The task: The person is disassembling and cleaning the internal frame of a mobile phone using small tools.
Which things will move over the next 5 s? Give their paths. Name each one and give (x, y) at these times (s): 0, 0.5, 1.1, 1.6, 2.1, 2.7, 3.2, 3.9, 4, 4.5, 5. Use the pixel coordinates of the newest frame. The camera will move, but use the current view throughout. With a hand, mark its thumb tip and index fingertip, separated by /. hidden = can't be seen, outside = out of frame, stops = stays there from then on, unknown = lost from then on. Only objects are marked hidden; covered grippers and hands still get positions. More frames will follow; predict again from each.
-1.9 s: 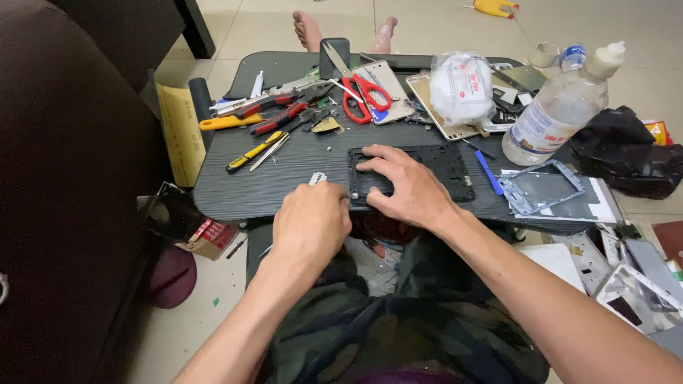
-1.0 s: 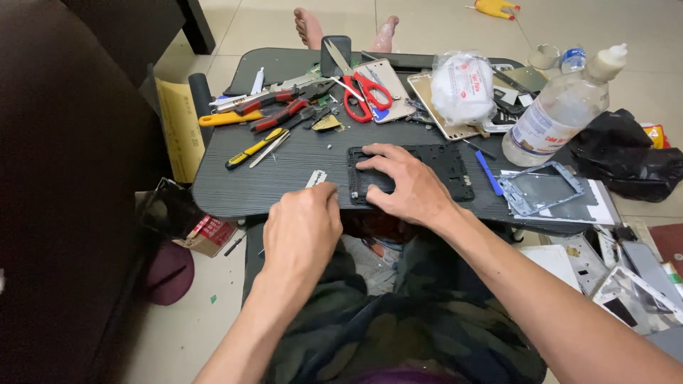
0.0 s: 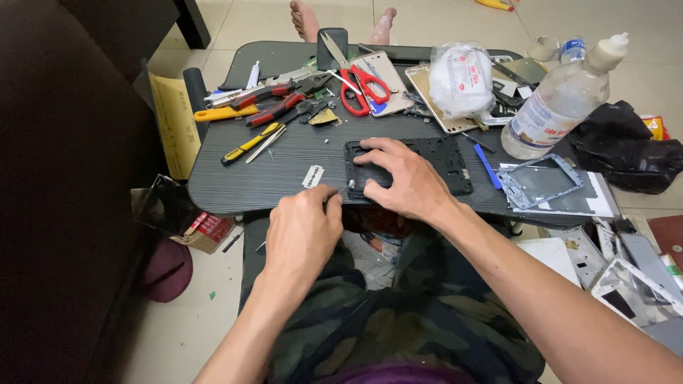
metal tweezers: (335, 194) (333, 196) (336, 195) (331, 195) (335, 195) (274, 240) (329, 194) (329, 192) (329, 191) (330, 195) (334, 197)
left hand: (333, 201)/(333, 196) (334, 200)/(338, 190) (332, 201)/(339, 194) (331, 199)/(332, 187) (333, 200)/(339, 193) (343, 189)/(343, 199) (329, 200)/(332, 188) (333, 195)/(332, 181) (337, 194)/(335, 181) (332, 200)/(334, 189) (333, 202)/(336, 194)
right hand: (370, 185)/(359, 165) (370, 185)/(358, 165) (368, 187)/(357, 158) (364, 185)/(357, 184) (361, 191)/(355, 153) (356, 205)/(360, 151) (354, 199)/(358, 147) (354, 199)/(355, 151) (354, 199)/(355, 152) (354, 197)/(355, 153) (354, 199)/(350, 182)

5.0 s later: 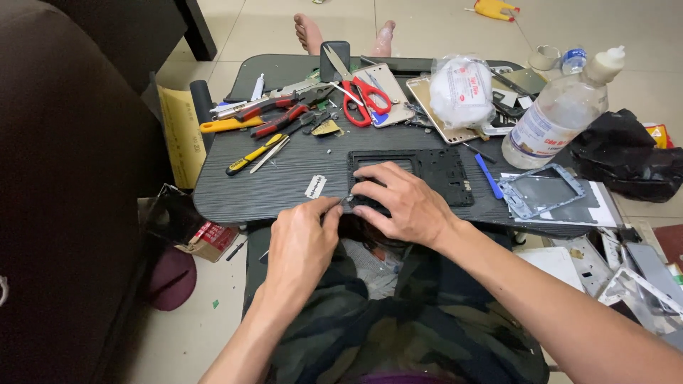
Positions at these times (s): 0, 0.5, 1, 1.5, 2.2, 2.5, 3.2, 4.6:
left hand: (336, 211)/(339, 203) (337, 210)/(338, 203) (337, 209)/(337, 201) (336, 208)/(333, 199) (338, 206)/(338, 200) (340, 210)/(341, 202) (336, 208)/(337, 203) (344, 191)/(342, 185)
right hand: (357, 208)/(353, 191) (356, 207)/(356, 195) (355, 207)/(357, 194) (360, 210)/(358, 169) (360, 210)/(357, 169) (358, 208)/(357, 172) (358, 207)/(355, 193) (359, 212)/(359, 156)

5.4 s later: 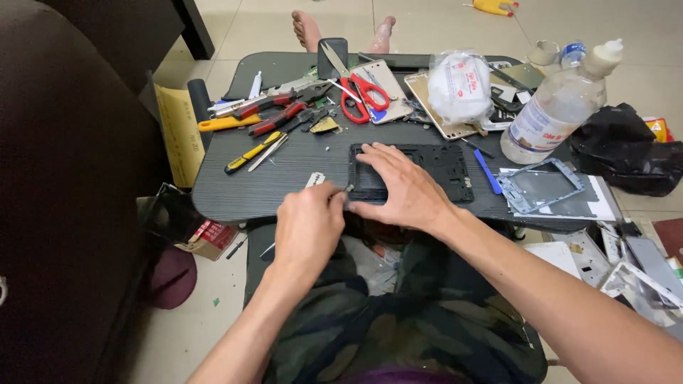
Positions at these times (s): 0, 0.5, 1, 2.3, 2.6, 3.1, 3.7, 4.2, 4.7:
metal tweezers: (269, 251) (327, 196) (336, 199) (345, 204) (345, 204) (337, 188) (342, 196) (338, 200) (346, 200)
left hand: (339, 198)/(340, 198) (326, 203)/(330, 200) (338, 203)/(339, 199) (345, 210)/(348, 201) (345, 211)/(348, 202) (335, 194)/(338, 187) (340, 201)/(342, 198) stops
right hand: (354, 209)/(360, 156) (359, 207)/(359, 165) (363, 164)/(369, 151) (361, 165)/(360, 157) (362, 166)/(361, 156) (360, 167)/(360, 159) (356, 179)/(360, 156) (356, 180)/(359, 155) (362, 167)/(362, 154)

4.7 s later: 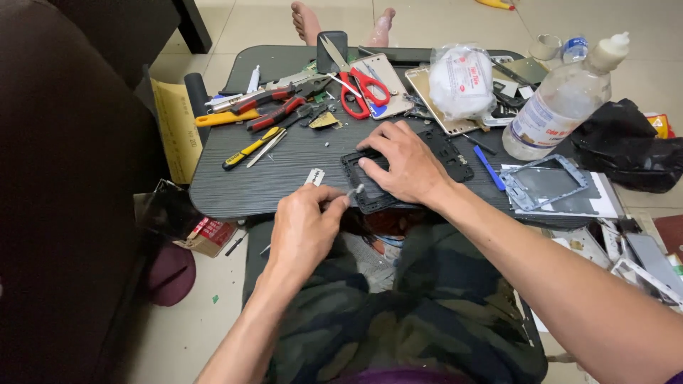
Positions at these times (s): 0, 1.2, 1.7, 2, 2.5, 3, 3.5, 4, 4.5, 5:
metal tweezers: (346, 196) (348, 186) (269, 247) (298, 230) (342, 203) (327, 202) (339, 205) (340, 194) (330, 188) (332, 186)
small cotton wad: (360, 188) (359, 180) (363, 193) (355, 185) (358, 196) (348, 191) (359, 195) (353, 186) (341, 180) (343, 180)
left hand: (343, 201)/(343, 200) (342, 189)/(341, 189) (343, 197)/(344, 200) (336, 197)/(338, 194) (340, 212)/(340, 207) (330, 208)/(330, 202) (345, 211)/(341, 201) (341, 199)/(339, 196) (329, 194)/(326, 192) (334, 190)/(332, 190)

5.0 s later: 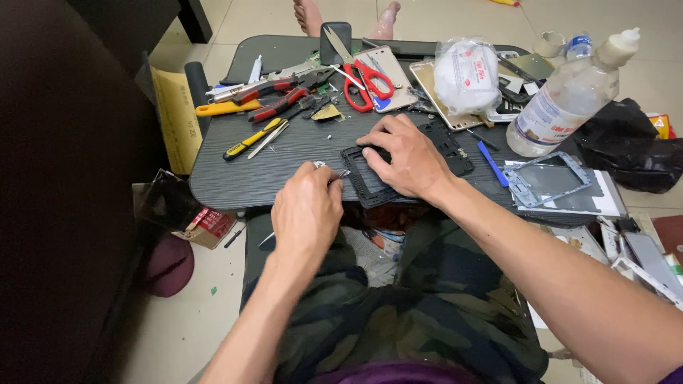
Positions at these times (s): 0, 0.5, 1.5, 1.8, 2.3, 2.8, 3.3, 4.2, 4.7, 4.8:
black phone frame: (407, 161) (407, 160) (406, 161) (406, 160) (407, 161) (407, 161) (407, 160) (407, 159) (395, 173) (394, 175)
metal tweezers: (335, 178) (325, 175) (326, 171) (325, 168) (333, 168) (330, 160) (328, 157) (296, 142) (323, 155) (322, 158)
small cotton wad: (346, 173) (340, 169) (340, 163) (337, 161) (340, 162) (340, 160) (339, 158) (314, 140) (343, 157) (339, 159)
left hand: (336, 183)/(334, 183) (324, 180)/(324, 178) (328, 175)/(327, 171) (327, 174)/(325, 169) (333, 176)/(333, 172) (317, 161)/(326, 162) (321, 162)/(326, 159) (298, 149)/(300, 141) (326, 158)/(325, 154) (325, 158)/(325, 157)
right hand: (366, 151)/(363, 146) (363, 152)/(362, 147) (364, 150)/(362, 145) (364, 149)/(360, 145) (363, 151)/(362, 145) (363, 151)/(361, 145) (363, 150)/(362, 144) (371, 141)/(368, 136) (393, 157)/(392, 139) (395, 160)/(390, 143)

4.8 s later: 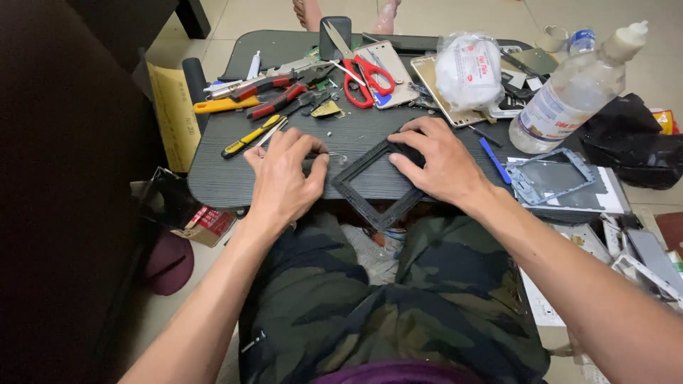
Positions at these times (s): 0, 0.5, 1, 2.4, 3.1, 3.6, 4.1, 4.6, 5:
black phone frame: (395, 173) (384, 169) (390, 164) stops
metal tweezers: (321, 156) (315, 152) (317, 153) (344, 199) (335, 197) (343, 204) stops
small cotton wad: (341, 159) (341, 159) (341, 159) (358, 198) (355, 199) stops
left hand: (324, 156)/(324, 155) (318, 156)/(318, 153) (322, 158)/(321, 155) (345, 207)/(342, 200) (337, 202)/(332, 193) (346, 209)/(342, 207) (343, 215)/(341, 212) (341, 205)/(337, 203) (340, 205)/(337, 207)
right hand: (396, 158)/(391, 140) (382, 149)/(377, 140) (376, 156)/(359, 153) (366, 143)/(383, 120) stops

